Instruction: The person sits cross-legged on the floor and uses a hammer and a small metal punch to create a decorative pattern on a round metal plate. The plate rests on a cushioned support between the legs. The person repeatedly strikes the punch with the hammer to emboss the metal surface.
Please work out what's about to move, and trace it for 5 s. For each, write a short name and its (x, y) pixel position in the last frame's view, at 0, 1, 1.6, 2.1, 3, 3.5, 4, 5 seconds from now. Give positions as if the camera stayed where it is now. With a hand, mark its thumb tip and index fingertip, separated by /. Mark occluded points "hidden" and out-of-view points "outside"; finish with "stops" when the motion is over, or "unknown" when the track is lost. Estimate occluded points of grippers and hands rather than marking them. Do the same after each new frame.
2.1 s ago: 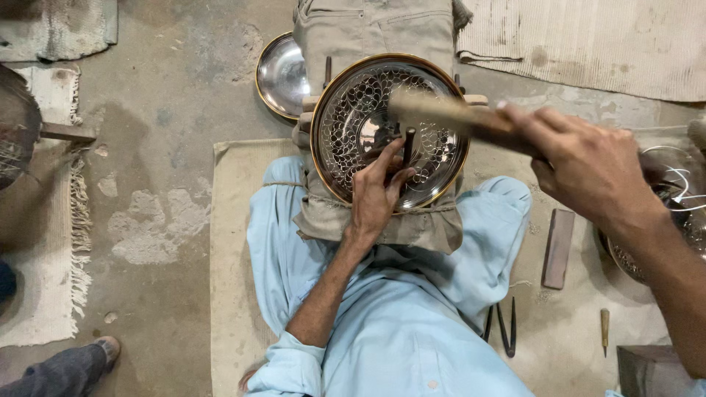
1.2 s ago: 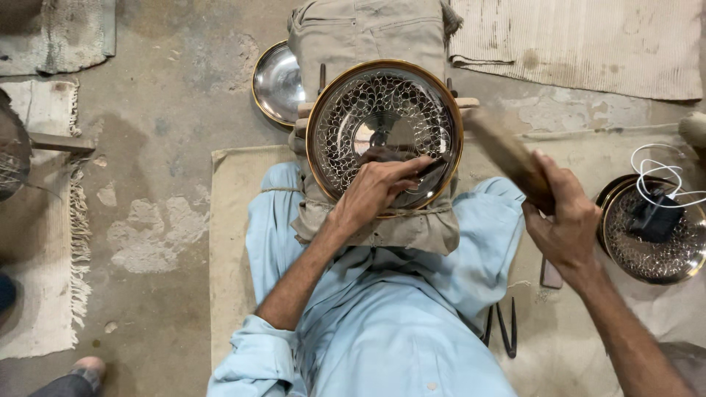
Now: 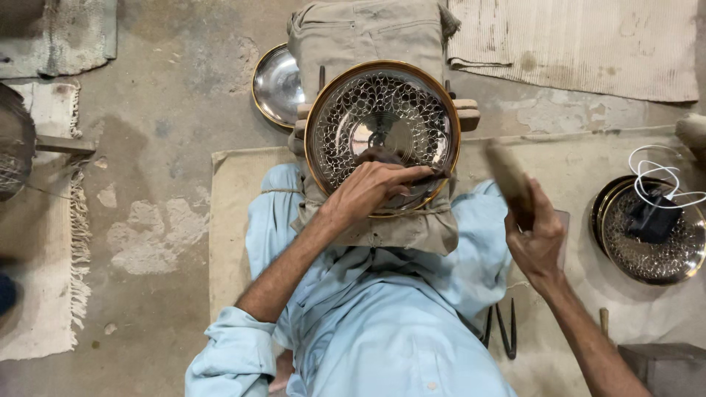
long wooden mallet stick: (515, 193) (500, 151) (484, 118) (512, 139) (498, 124) (518, 147) (534, 157) (506, 233)
small dark metal punch: (428, 176) (398, 157) (376, 160) (402, 153) (411, 160) (418, 161) (424, 169) (437, 206)
left hand: (402, 192)/(427, 167) (392, 176)/(395, 145) (394, 179)/(372, 152) (404, 178)/(398, 143) (405, 178)/(410, 146) (406, 182)/(417, 146) (406, 188)/(425, 153) (409, 201)/(440, 195)
right hand: (511, 209)/(534, 176) (521, 170)/(493, 136) (493, 123)/(447, 96) (528, 147)/(499, 114) (523, 163)/(515, 118) (513, 184)/(519, 143) (511, 194)/(524, 170) (491, 228)/(509, 218)

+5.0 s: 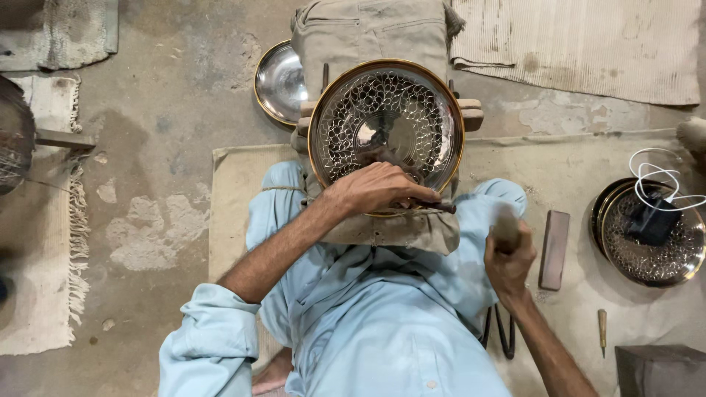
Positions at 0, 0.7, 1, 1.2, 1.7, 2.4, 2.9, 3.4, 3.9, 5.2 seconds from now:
long wooden mallet stick: (505, 234) (509, 180) (515, 129) (486, 123) (467, 103) (476, 109) (474, 115) (494, 140) (513, 151) (519, 166)
small dark metal punch: (437, 205) (416, 170) (406, 161) (397, 156) (374, 156) (366, 159) (363, 160) (411, 159) (413, 163) (419, 169)
left hand: (409, 200)/(440, 195) (392, 188)/(417, 155) (384, 182)/(403, 149) (386, 180)/(393, 146) (382, 178)/(368, 149) (381, 178)/(359, 149) (384, 180)/(360, 160) (401, 183)/(408, 148) (402, 183)/(411, 150) (401, 191)/(420, 154)
right hand: (490, 229)/(508, 219) (503, 210)/(509, 176) (501, 172)/(521, 117) (505, 161)/(503, 108) (489, 131)/(457, 90) (489, 127)/(440, 92) (484, 127)/(443, 98) (525, 174)/(511, 124) (521, 185)/(527, 139) (501, 198)/(510, 180)

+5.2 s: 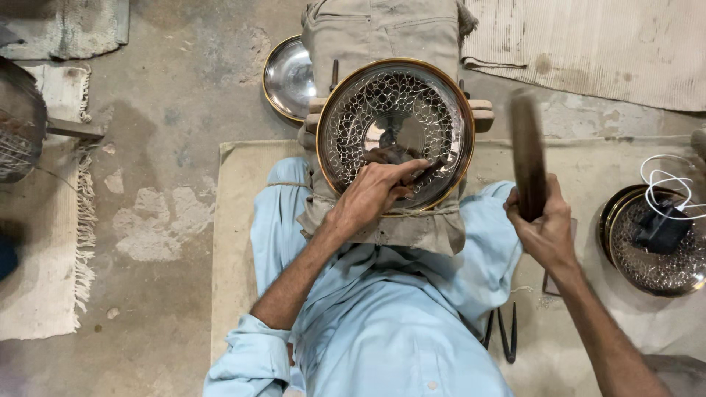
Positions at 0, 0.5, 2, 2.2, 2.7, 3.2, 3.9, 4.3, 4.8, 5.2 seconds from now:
long wooden mallet stick: (529, 171) (534, 181) (483, 119) (453, 107) (464, 110) (493, 163) (504, 187) (487, 140) (488, 120) (470, 128)
small dark metal punch: (427, 172) (429, 181) (361, 173) (361, 172) (369, 163) (414, 176) (417, 174) (395, 159) (367, 170) (387, 165)
left hand: (408, 194)/(428, 157) (404, 201)/(431, 169) (379, 180)/(360, 165) (379, 179)/(358, 165) (386, 179)/(366, 153) (399, 196)/(426, 166) (401, 195)/(423, 162) (392, 186)/(391, 150) (383, 185)/(365, 162) (397, 184)/(387, 155)
right hand: (509, 203)/(520, 185) (509, 212)/(523, 194) (481, 122)/(432, 112) (466, 126)/(428, 95) (489, 138)/(461, 96) (518, 202)/(516, 153) (506, 227)/(517, 178) (514, 176)/(505, 128) (494, 128)/(452, 106) (506, 161)/(492, 112)

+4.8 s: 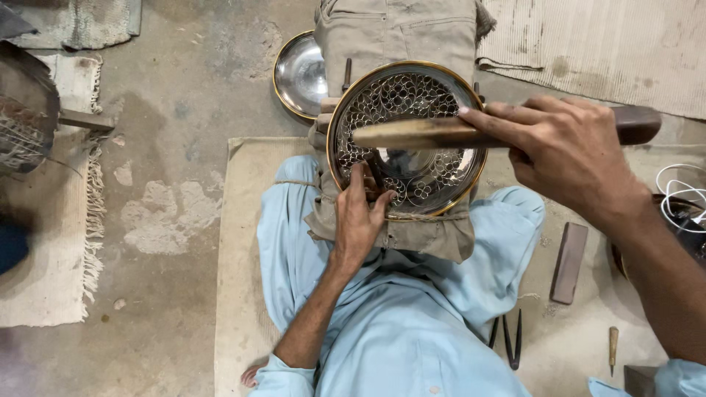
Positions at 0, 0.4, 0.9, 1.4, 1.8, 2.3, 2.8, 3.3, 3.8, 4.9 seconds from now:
long wooden mallet stick: (505, 130) (485, 137) (517, 191) (511, 212) (543, 212) (536, 229) (513, 218) (476, 147) (464, 118) (502, 169)
small dark metal punch: (376, 174) (397, 170) (433, 181) (433, 188) (439, 199) (433, 200) (398, 162) (369, 174) (369, 175) (423, 178)
left hand: (392, 190)/(375, 166) (406, 190)/(397, 160) (416, 206)/(439, 172) (413, 207)/(440, 176) (413, 210)/(443, 183) (413, 208)/(445, 189) (393, 186)/(397, 153) (386, 189)/(364, 158) (386, 187)/(351, 152) (405, 199)/(424, 169)
right hand: (511, 138)/(469, 114) (521, 172)/(510, 122) (529, 229)/(537, 180) (527, 248)/(532, 202) (519, 245)/(555, 205) (511, 253)/(538, 224) (508, 254)/(532, 210) (497, 186)/(495, 137) (477, 141)/(448, 100) (521, 209)/(523, 157)

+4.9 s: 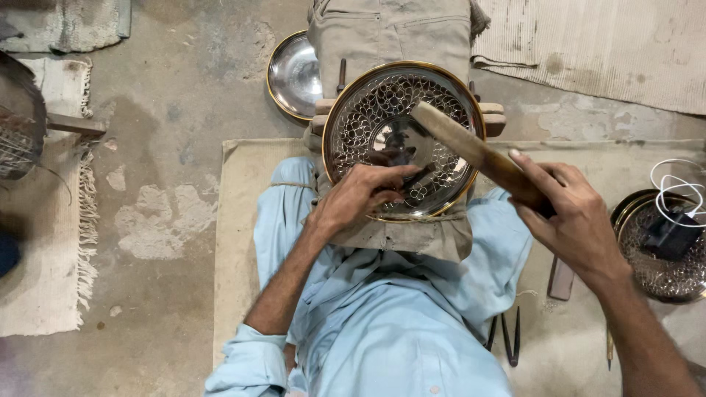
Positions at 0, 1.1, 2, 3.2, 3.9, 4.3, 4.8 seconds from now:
long wooden mallet stick: (494, 167) (488, 191) (491, 131) (465, 123) (498, 147) (494, 157) (488, 212)
small dark metal punch: (417, 176) (414, 172) (360, 175) (363, 171) (384, 168) (405, 174) (418, 187)
left hand: (399, 198)/(418, 167) (396, 194)/(411, 157) (378, 189)/(357, 165) (379, 185)/(358, 159) (386, 188)/(379, 154) (394, 196)/(407, 162) (391, 200)/(428, 176)
right hand: (515, 205)/(515, 154) (509, 231)/(505, 182) (496, 133)/(454, 120) (477, 137)/(439, 105) (510, 164)/(475, 135) (522, 199)/(514, 147) (502, 244)/(509, 207)

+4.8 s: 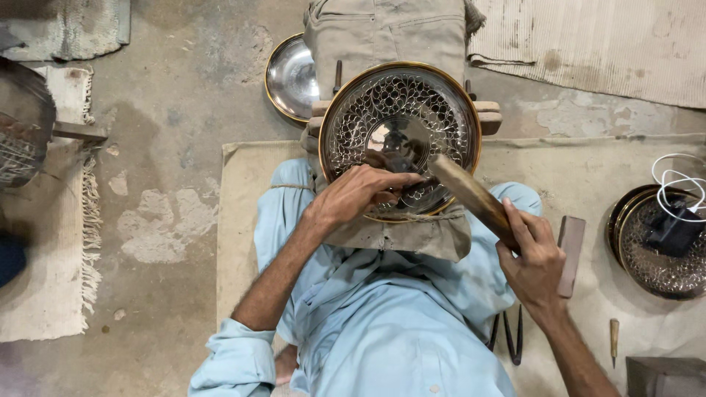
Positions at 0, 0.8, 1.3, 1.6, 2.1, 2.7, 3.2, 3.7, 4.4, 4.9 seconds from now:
long wooden mallet stick: (485, 210) (497, 172) (487, 147) (473, 129) (474, 125) (477, 127) (451, 112) (448, 111) (488, 144) (488, 188)
small dark metal punch: (415, 185) (400, 170) (377, 163) (362, 170) (355, 177) (365, 170) (360, 167) (375, 163) (391, 166) (406, 176)
left hand: (388, 198)/(424, 174) (388, 191)/(399, 155) (380, 190)/(372, 156) (375, 189)/(352, 157) (374, 187)/(346, 162) (374, 182)/(354, 153) (377, 181)/(349, 149) (382, 182)/(372, 153) (386, 189)/(392, 157) (392, 194)/(409, 163)
right hand: (501, 242)/(506, 204) (509, 212)/(516, 162) (505, 163)/(481, 127) (488, 140)/(459, 104) (477, 129)/(436, 116) (488, 131)/(447, 112) (481, 139)/(448, 91) (483, 152)/(465, 96) (503, 193)/(506, 141) (507, 231)/(507, 176)

